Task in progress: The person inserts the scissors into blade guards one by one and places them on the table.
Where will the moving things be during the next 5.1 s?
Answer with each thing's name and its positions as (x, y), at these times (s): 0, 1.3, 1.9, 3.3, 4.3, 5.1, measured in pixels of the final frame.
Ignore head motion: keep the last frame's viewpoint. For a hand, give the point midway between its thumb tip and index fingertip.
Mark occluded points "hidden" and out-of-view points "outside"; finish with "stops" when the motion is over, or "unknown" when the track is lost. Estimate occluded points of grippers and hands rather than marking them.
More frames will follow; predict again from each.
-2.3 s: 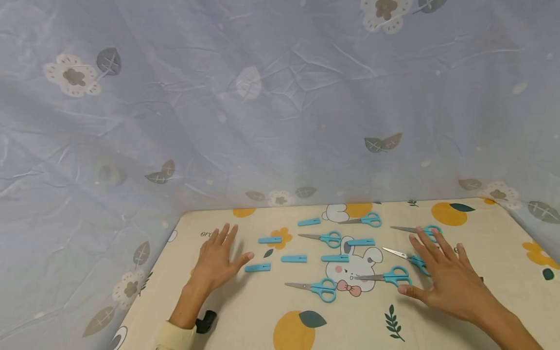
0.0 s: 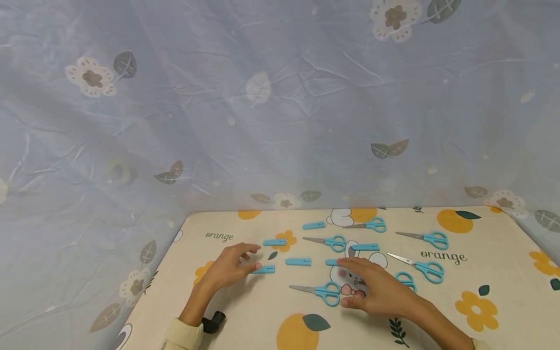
left hand: (261, 256) (264, 263) (266, 270) (263, 272) (261, 275) (264, 278)
right hand: (336, 280) (323, 286) (321, 295) (322, 296) (327, 286) (335, 287)

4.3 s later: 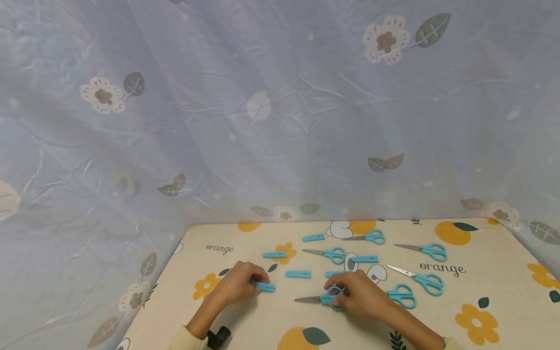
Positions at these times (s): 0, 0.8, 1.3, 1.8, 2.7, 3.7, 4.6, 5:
blue-handled scissors: (326, 299) (331, 301) (336, 300) (339, 298) (338, 293) (333, 297) (327, 298) (328, 299)
blue blade guard: (264, 287) (268, 290) (271, 289) (276, 289) (289, 290) (295, 294) (302, 298) (304, 298)
left hand: (261, 286) (264, 289) (265, 289) (271, 287) (285, 289) (290, 292) (297, 295) (298, 296)
right hand: (326, 297) (334, 298) (338, 294) (342, 292) (341, 287) (335, 289) (329, 292) (328, 293)

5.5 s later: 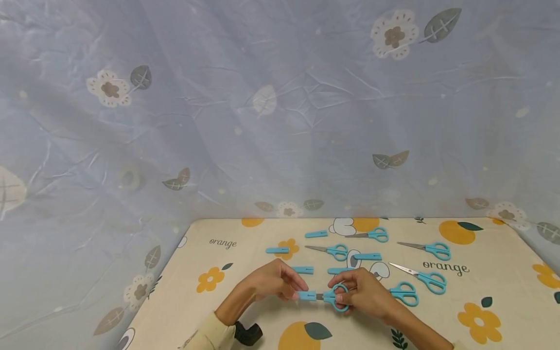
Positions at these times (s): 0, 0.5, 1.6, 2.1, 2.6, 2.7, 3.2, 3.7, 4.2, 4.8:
blue-handled scissors: (329, 297) (328, 298) (326, 299) (325, 300) (321, 302) (320, 302) (314, 297) (303, 295) (296, 295) (293, 293)
blue blade guard: (306, 296) (308, 297) (311, 298) (313, 300) (311, 302) (310, 302) (303, 296) (294, 293) (286, 294) (282, 291)
left hand: (301, 292) (304, 294) (307, 294) (309, 295) (306, 298) (305, 297) (300, 293) (289, 290) (281, 291) (279, 288)
right hand: (330, 291) (329, 291) (326, 293) (325, 293) (320, 296) (320, 295) (327, 293) (341, 293) (358, 292) (374, 288)

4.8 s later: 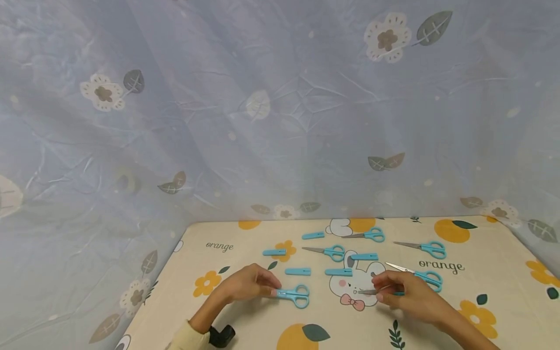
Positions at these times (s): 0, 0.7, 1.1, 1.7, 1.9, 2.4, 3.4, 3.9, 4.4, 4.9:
left hand: (277, 291) (281, 271) (285, 266) (296, 265) (298, 266) (300, 270) (300, 273) (300, 274) (293, 274) (290, 274)
right hand: (372, 288) (391, 282) (390, 284) (389, 288) (388, 289) (390, 293) (392, 295) (393, 296) (395, 293) (396, 287)

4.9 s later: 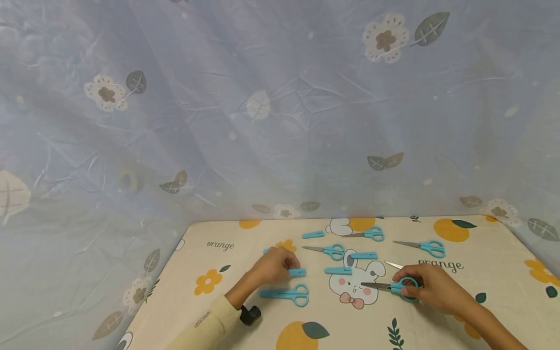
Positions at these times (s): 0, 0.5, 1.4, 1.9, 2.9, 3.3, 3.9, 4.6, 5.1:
blue-handled scissors: (395, 288) (392, 285) (385, 288) (379, 288) (370, 287) (369, 288) (366, 289) (361, 291) (356, 292)
blue blade guard: (297, 273) (298, 272) (304, 282) (309, 283) (321, 286) (323, 287) (325, 289) (329, 291) (331, 292)
left hand: (290, 272) (291, 273) (299, 282) (304, 283) (315, 284) (317, 285) (319, 287) (322, 289) (325, 289)
right hand: (395, 286) (394, 281) (386, 282) (380, 280) (371, 280) (370, 281) (367, 282) (361, 284) (356, 285)

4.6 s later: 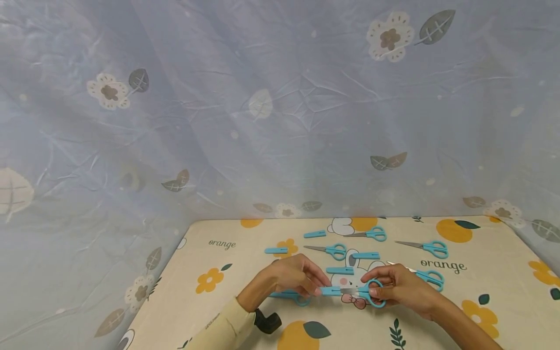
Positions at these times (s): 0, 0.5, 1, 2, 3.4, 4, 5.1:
blue blade guard: (331, 291) (333, 291) (332, 292) (333, 292) (338, 294) (340, 296) (345, 299)
left hand: (324, 289) (326, 288) (326, 289) (328, 290) (333, 292) (334, 294) (340, 296)
right hand: (363, 284) (358, 285) (357, 285) (354, 285) (352, 286) (352, 288) (353, 292)

